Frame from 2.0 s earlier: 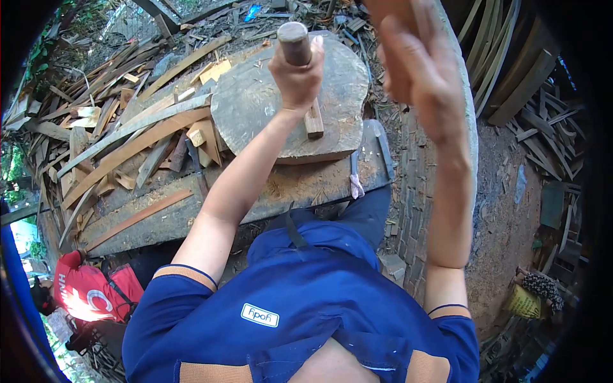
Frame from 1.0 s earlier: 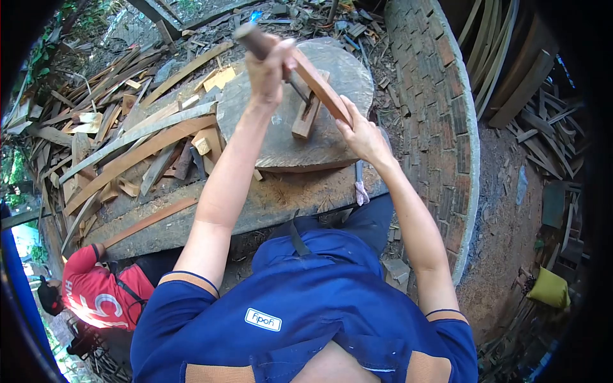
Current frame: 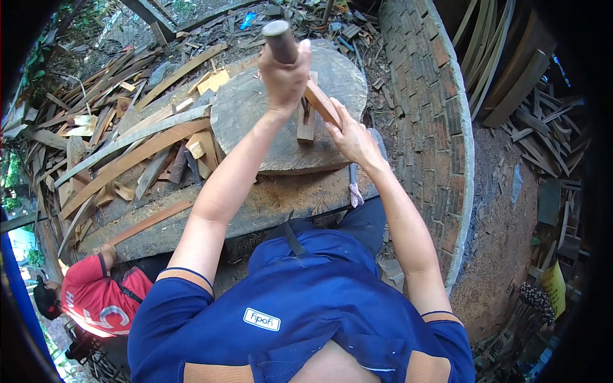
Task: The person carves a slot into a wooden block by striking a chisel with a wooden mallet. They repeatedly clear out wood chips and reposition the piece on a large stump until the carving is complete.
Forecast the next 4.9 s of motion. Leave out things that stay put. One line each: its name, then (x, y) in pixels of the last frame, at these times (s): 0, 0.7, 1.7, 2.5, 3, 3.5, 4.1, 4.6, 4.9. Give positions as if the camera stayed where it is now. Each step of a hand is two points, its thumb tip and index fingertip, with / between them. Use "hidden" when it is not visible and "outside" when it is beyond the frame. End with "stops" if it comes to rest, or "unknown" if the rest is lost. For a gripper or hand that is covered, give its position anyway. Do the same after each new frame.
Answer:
chisel with round wooden handle: (285, 59) (295, 61) (249, 90) (281, 70) (291, 64) (293, 68) (272, 76) (246, 87) (271, 80)
long reddish wooden mallet stick: (314, 94) (314, 35) (298, 87) (304, 88) (316, 89) (316, 33) (314, 84) (311, 89) (312, 89)
left hand: (306, 45)/(301, 51) (319, 52)/(306, 46) (237, 56)/(233, 69) (294, 38)/(286, 52) (313, 47)/(305, 53) (313, 47)/(307, 53) (286, 48)/(277, 55) (223, 52)/(227, 67) (280, 46)/(275, 59)
right hand: (329, 125)/(336, 98) (375, 90)/(371, 47) (321, 124)/(325, 101) (327, 131)/(336, 108) (332, 123)/(333, 109) (378, 78)/(373, 29) (339, 118)/(343, 94) (333, 124)/(338, 100) (333, 124)/(339, 101)

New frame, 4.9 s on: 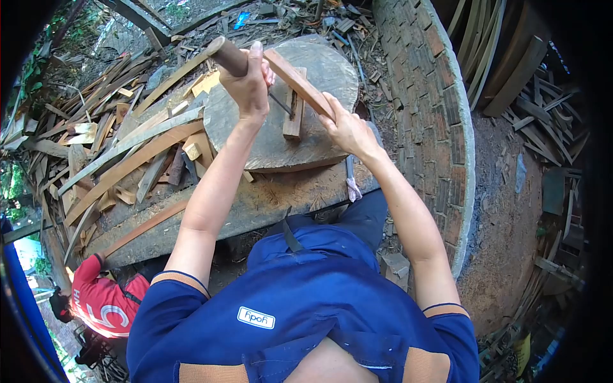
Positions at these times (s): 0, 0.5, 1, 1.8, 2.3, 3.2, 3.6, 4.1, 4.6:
chisel with round wooden handle: (253, 79) (277, 72) (263, 76) (245, 79) (230, 88) (257, 75) (262, 77) (265, 81) (242, 109)
long reddish wooden mallet stick: (299, 84) (358, 30) (264, 31) (306, 88) (306, 89) (367, 23) (244, 34) (322, 37) (308, 90)
left hand: (260, 45)/(256, 57) (300, 56)/(292, 63) (282, 55)/(276, 61) (254, 51)/(243, 58) (218, 58)/(214, 68) (274, 51)/(266, 57) (279, 59)/(268, 56) (286, 67)/(274, 69) (252, 82)/(243, 90)
right hand: (322, 118)/(328, 95) (361, 36)/(357, 22) (328, 83)/(318, 27) (332, 127)/(335, 98) (329, 130)/(335, 101) (361, 38)/outside (319, 89)/(298, 25) (344, 86)/(347, 7) (330, 129)/(334, 101)

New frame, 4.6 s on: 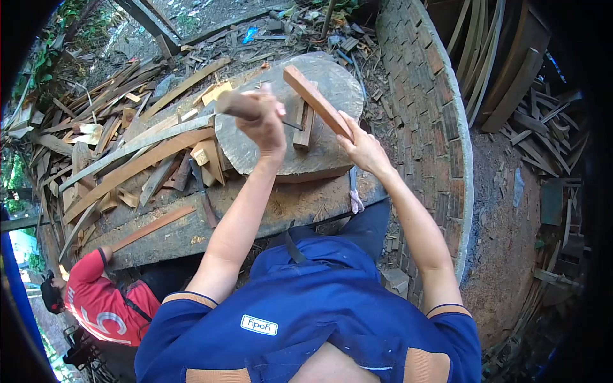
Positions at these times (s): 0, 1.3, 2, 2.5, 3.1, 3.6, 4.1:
chisel with round wooden handle: (259, 113) (247, 155) (262, 163) (253, 159) (235, 145) (260, 151) (304, 113)
long reddish wooden mallet stick: (318, 101) (256, 140) (275, 146) (266, 153) (255, 154) (274, 151) (317, 90)
small slotted wooden block: (306, 116) (308, 110) (352, 153) (391, 142) (393, 148) (335, 122) (327, 124)
left hand: (270, 89)/(261, 96) (235, 127)/(248, 125) (269, 132)/(275, 139) (255, 139)/(266, 136) (238, 148)/(251, 141) (268, 138)/(275, 138) (324, 93)/(320, 79)
right hand: (338, 139)/(342, 113) (303, 135)/(324, 118) (378, 166)/(361, 174) (410, 166)/(400, 167) (411, 167)/(404, 167) (334, 155)/(350, 138) (330, 163)/(349, 126)

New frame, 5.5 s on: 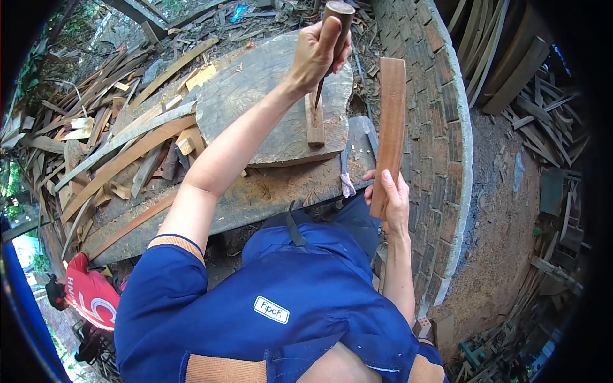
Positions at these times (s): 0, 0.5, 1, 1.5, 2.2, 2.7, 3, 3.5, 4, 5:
chisel with round wooden handle: (329, 50) (338, 73) (370, 104) (364, 102) (254, 75) (294, 66) (320, 71) (361, 97) (264, 70) (291, 70)
long reddish wooden mallet stick: (391, 136) (414, 114) (439, 119) (506, 136) (329, 126) (352, 130) (445, 100) (437, 107) (395, 123) (374, 117)
left hand: (333, 23)/(348, 46) (383, 76)/(367, 58) (401, 114)/(399, 98) (395, 108)/(390, 93) (255, 42)/(255, 53) (317, 49)/(307, 59) (350, 65)/(339, 50) (380, 98)/(379, 79) (281, 42)/(272, 48) (313, 53)/(305, 58)
right hand: (387, 169)/(374, 169) (405, 163)/(392, 155) (425, 176)/(436, 151) (441, 183)/(457, 156) (342, 171)/(352, 143) (358, 171)/(367, 152) (419, 165)/(435, 133) (417, 180)/(438, 144) (389, 174)/(405, 144) (374, 170)/(388, 140)

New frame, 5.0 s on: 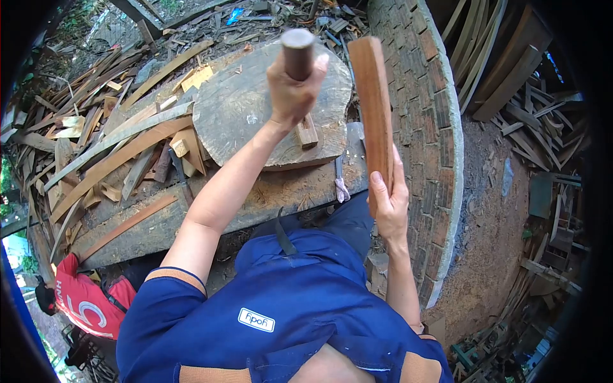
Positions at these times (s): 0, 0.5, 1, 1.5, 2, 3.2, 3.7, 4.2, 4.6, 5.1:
chisel with round wooden handle: (299, 73) (316, 74) (314, 66) (255, 76) (299, 70) (350, 92) (245, 66) (282, 61) (289, 64) (334, 89)
long reddish wooden mallet stick: (376, 123) (413, 77) (364, 77) (372, 112) (389, 112) (389, 100) (390, 128) (379, 121) (380, 105) (393, 61)
left hand: (322, 58)/(314, 62) (336, 72)/(331, 60) (337, 63)/(333, 54) (254, 45)/(247, 54) (320, 54)/(313, 64) (377, 94)/(369, 79) (249, 31)/(242, 44) (307, 39)/(298, 47) (315, 46)/(307, 56) (360, 87)/(351, 75)
right hand: (376, 174)/(389, 145) (411, 158)/(439, 107) (387, 152)/(405, 101) (379, 174)/(398, 134) (389, 174)/(410, 139) (398, 177)/(424, 133) (384, 196)/(412, 158) (377, 193)/(404, 154) (376, 179)/(404, 137) (398, 144)/(418, 89)

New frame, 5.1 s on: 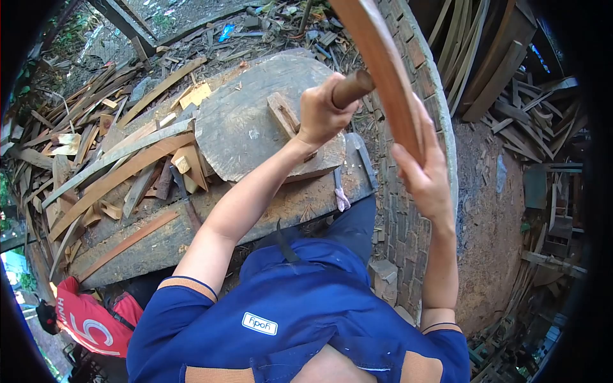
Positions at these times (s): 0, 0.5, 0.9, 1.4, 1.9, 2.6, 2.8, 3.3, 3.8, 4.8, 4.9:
chisel with round wooden handle: (335, 102) (347, 115) (255, 79) (283, 76) (337, 108) (258, 85) (227, 93) (252, 79) (288, 78) (230, 94) (224, 101)
long reddish wooden mallet stick: (389, 75) (450, 95) (404, 114) (402, 125) (388, 88) (371, 104) (383, 105) (371, 109) (400, 62) (328, 105) (332, 106)
left hand: (358, 99)/(350, 89) (369, 116)/(362, 103) (268, 50)/(264, 61) (300, 55)/(293, 67) (363, 101)/(354, 91) (274, 61)/(267, 68) (222, 56)/(219, 70) (267, 50)/(262, 63) (316, 64)/(300, 60) (219, 61)/(217, 69) (210, 69)/(209, 78)
right hand: (398, 149)/(413, 98) (423, 164)/(445, 123) (398, 179)/(415, 140) (396, 192)/(418, 151) (395, 167)/(419, 118) (379, 175)/(400, 128) (384, 171)/(406, 128) (374, 175)/(395, 135) (384, 99)/(403, 47) (345, 158)/(355, 117) (349, 158)/(358, 120)

